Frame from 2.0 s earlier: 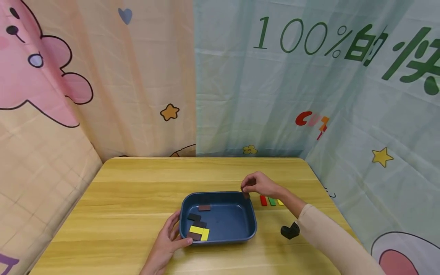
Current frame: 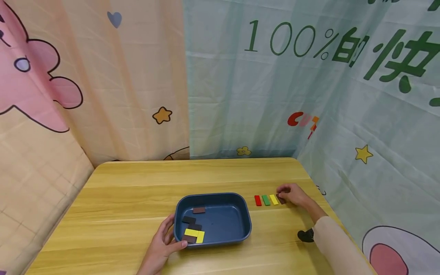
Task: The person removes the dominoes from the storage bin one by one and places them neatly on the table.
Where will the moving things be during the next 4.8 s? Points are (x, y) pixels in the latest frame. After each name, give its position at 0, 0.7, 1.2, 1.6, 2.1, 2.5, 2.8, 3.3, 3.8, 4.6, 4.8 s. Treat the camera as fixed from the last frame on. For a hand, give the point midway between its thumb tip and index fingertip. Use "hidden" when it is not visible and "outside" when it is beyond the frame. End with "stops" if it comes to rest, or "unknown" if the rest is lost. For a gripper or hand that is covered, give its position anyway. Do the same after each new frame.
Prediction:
right hand: (277, 195) (269, 185) (253, 187) (239, 192) (226, 198) (213, 204) (205, 209) (193, 214) (194, 215) (196, 221) (198, 220)

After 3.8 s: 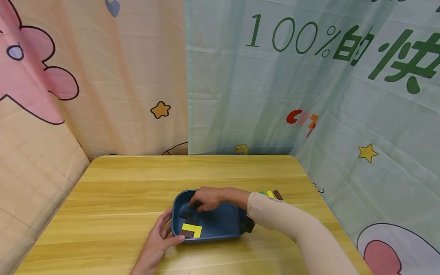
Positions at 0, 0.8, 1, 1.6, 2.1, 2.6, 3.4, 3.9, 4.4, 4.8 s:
brown domino: (196, 208) (196, 210) (197, 209) (215, 196) (239, 190) (252, 195) (261, 210) stops
right hand: (191, 211) (193, 217) (195, 216) (212, 200) (235, 190) (249, 195) (258, 208) (258, 207) (255, 201) (247, 198)

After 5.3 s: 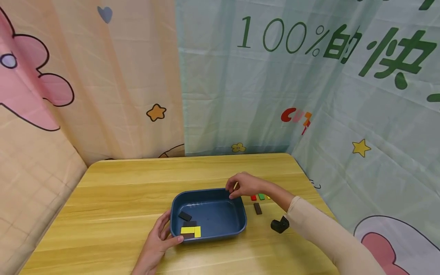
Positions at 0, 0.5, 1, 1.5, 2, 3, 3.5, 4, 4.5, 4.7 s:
black domino: (185, 216) (185, 216) (185, 216) (184, 216) (182, 213) (188, 213) (202, 204) (221, 198) (237, 195) (244, 197)
right hand: (227, 196) (210, 201) (192, 208) (184, 217) (182, 218) (188, 213) (202, 207) (218, 201) (236, 197) (243, 199)

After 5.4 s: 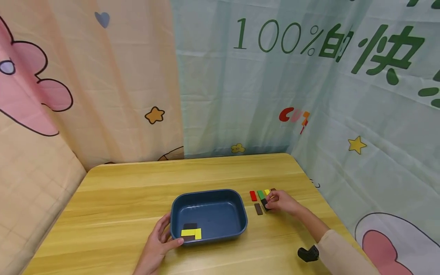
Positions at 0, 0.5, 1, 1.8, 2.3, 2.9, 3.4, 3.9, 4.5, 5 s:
dark gray domino: (190, 226) (190, 226) (190, 226) (190, 226) (190, 226) (190, 226) (190, 226) (189, 224) (190, 212) (198, 203)
right hand: (265, 206) (267, 211) (267, 202) (235, 194) (211, 199) (189, 211) (185, 229) (186, 227) (187, 215) (195, 205)

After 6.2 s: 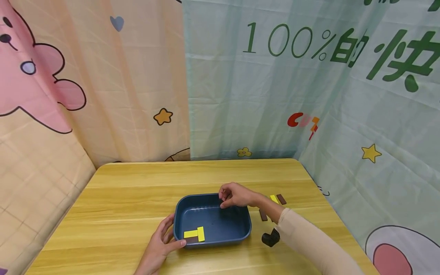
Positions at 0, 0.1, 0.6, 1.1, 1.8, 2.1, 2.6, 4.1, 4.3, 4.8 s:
dark gray domino: (221, 202) (221, 202) (230, 196) (241, 195) (262, 201) (268, 205) (279, 211) (281, 216) stops
right hand: (219, 204) (220, 204) (229, 197) (240, 196) (260, 201) (266, 203) (276, 209) (278, 210) (277, 208) (276, 198)

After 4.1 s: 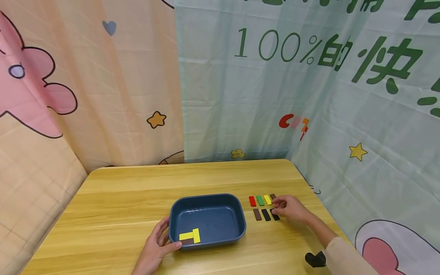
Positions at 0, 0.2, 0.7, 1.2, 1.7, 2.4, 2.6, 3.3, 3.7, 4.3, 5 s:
right hand: (271, 210) (271, 207) (269, 198) (261, 188) (249, 183) (223, 192) (216, 195) (192, 212) (190, 225) (192, 234) (193, 227)

